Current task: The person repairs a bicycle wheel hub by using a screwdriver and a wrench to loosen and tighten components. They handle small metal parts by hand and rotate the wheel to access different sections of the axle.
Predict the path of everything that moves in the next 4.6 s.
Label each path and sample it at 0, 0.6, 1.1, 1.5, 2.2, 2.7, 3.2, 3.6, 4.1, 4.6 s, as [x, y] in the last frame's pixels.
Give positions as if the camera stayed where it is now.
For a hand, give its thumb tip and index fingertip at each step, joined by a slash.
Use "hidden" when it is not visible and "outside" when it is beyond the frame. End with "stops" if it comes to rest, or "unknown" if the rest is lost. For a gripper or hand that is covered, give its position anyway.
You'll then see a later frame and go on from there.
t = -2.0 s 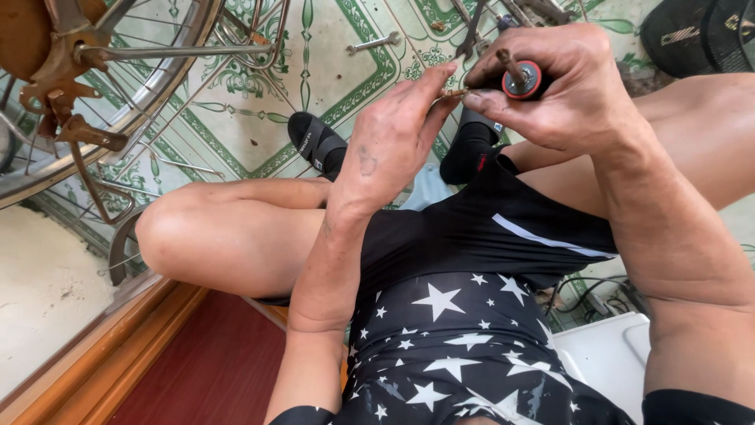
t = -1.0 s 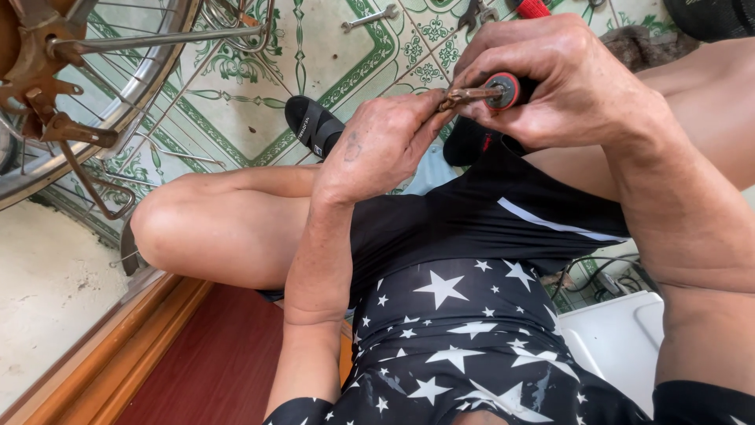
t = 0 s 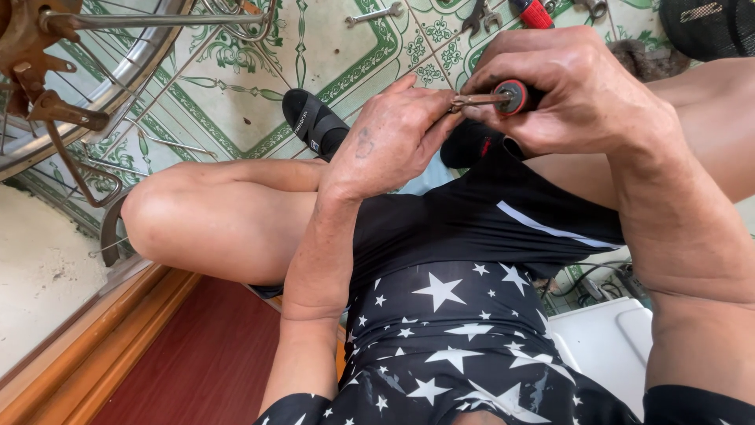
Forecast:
red and black screwdriver: [510, 97] [497, 99] [491, 92] [483, 88] [490, 63] [490, 72] [484, 56] [484, 58] [482, 74] [485, 27]
small metal bolt: [455, 105] [451, 104] [450, 98] [442, 97] [448, 82] [440, 87] [436, 81] [436, 79] [435, 99] [415, 50]
left hand: [455, 117]/[454, 107] [445, 125]/[450, 105] [445, 120]/[450, 95] [445, 112]/[446, 102] [441, 105]/[444, 89] [440, 106]/[439, 92] [437, 102]/[435, 71] [431, 97]/[431, 69] [436, 113]/[441, 104] [370, 68]/[405, 36]
right hand: [480, 113]/[478, 92] [469, 120]/[467, 91] [463, 115]/[471, 97] [464, 109]/[455, 89] [455, 94]/[454, 72] [456, 100]/[448, 75] [453, 89]/[445, 67] [454, 89]/[450, 71] [458, 107]/[449, 84] [435, 62]/[436, 44]

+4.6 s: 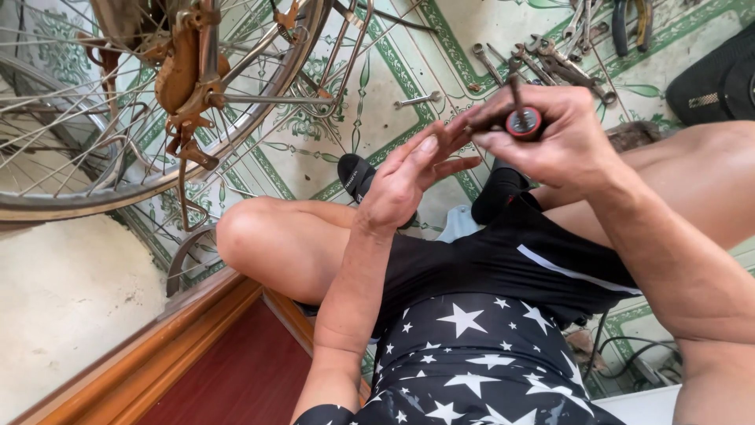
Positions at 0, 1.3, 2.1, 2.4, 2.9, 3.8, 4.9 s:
red and black screwdriver: [523, 120] [471, 157] [396, 65] outside outside outside outside
small metal bolt: [467, 130] [438, 154] [340, 68] outside outside hidden hidden
left hand: [429, 139]/[459, 119] [426, 151]/[415, 121] outside outside outside outside outside
right hand: [482, 140]/[484, 128] [461, 159]/[447, 138] [356, 73]/[351, 63] outside outside outside outside

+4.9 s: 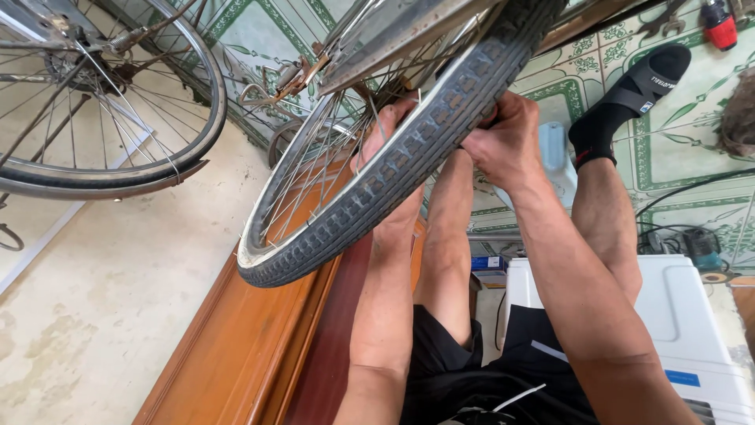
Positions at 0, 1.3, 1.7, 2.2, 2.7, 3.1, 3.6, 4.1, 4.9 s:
left hand: [411, 117]/[411, 100] [437, 148]/[429, 115] [425, 150]/[432, 119] [428, 135]/[427, 127] [418, 120]/[412, 99] [420, 126]/[409, 104] [411, 122]/[402, 114] [413, 125]/[402, 116] [416, 122]/[407, 104]

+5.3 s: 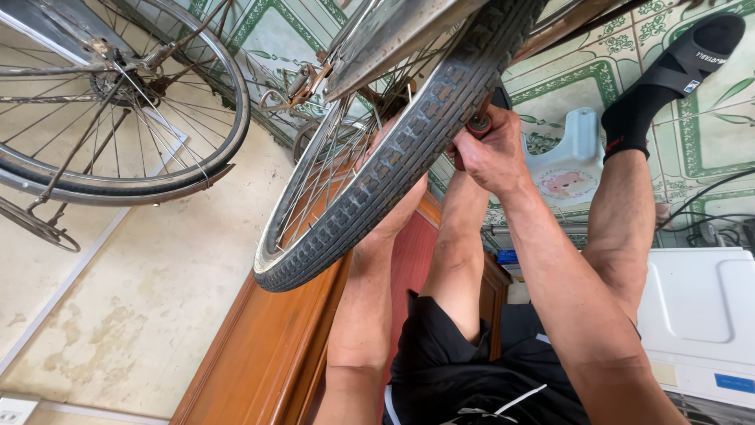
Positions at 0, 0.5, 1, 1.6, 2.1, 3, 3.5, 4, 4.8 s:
red and black screwdriver: [478, 123] [477, 121] [476, 120] [477, 118] [477, 119] [464, 162] [469, 139] [477, 111] [460, 118]
left hand: [408, 135]/[397, 119] [400, 131]/[388, 118] [395, 139]/[377, 134] [402, 141]/[386, 124] [406, 147]/[399, 125] [402, 135]/[383, 128] [401, 130]/[381, 123] [396, 140]/[377, 127] [419, 126]/[423, 94]
right hand: [446, 121]/[447, 126] [445, 121]/[446, 124] [444, 120]/[448, 128] [446, 117]/[446, 127] [444, 114]/[445, 130] [452, 125]/[453, 129] [449, 139]/[452, 120] [442, 111]/[442, 117] [430, 115]/[425, 128]

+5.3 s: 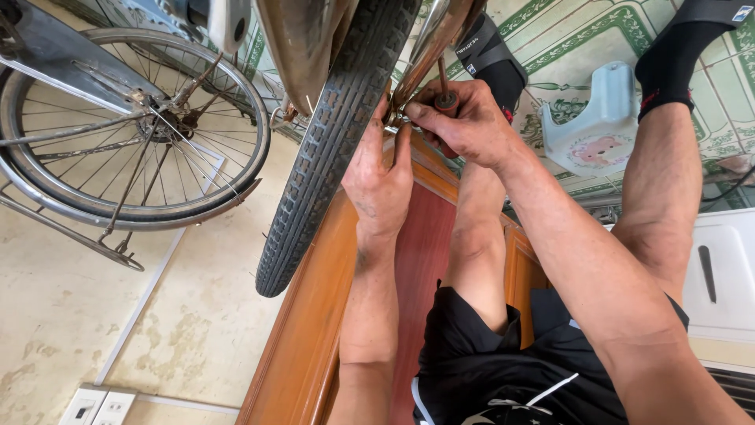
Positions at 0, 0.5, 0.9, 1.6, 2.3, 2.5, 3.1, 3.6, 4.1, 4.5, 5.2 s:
red and black screwdriver: [446, 102] [455, 125] [450, 127] [451, 128] [454, 134] [462, 126] [463, 129] [467, 130] [472, 118] [476, 114] [477, 116]
small metal bolt: [399, 114] [383, 119] [381, 114] [381, 115] [382, 117] [385, 114] [390, 112] [394, 115] [394, 105] hidden hidden
left hand: [402, 122]/[380, 94] [388, 119]/[366, 97] [382, 120]/[363, 101] [384, 121]/[362, 102] [385, 123]/[369, 104] [386, 121]/[369, 101] [394, 122]/[376, 98] [400, 125]/[379, 96] [390, 137]/[376, 108] [401, 135]/[400, 132] [401, 133]/[396, 126]
right hand: [412, 109]/[411, 113] [441, 142]/[448, 113] [439, 140]/[445, 110] [440, 142]/[447, 110] [454, 150]/[460, 110] [463, 143]/[468, 115] [463, 148]/[468, 113] [469, 148]/[472, 115] [472, 136]/[474, 110] [474, 132]/[479, 102] [473, 135]/[485, 104]

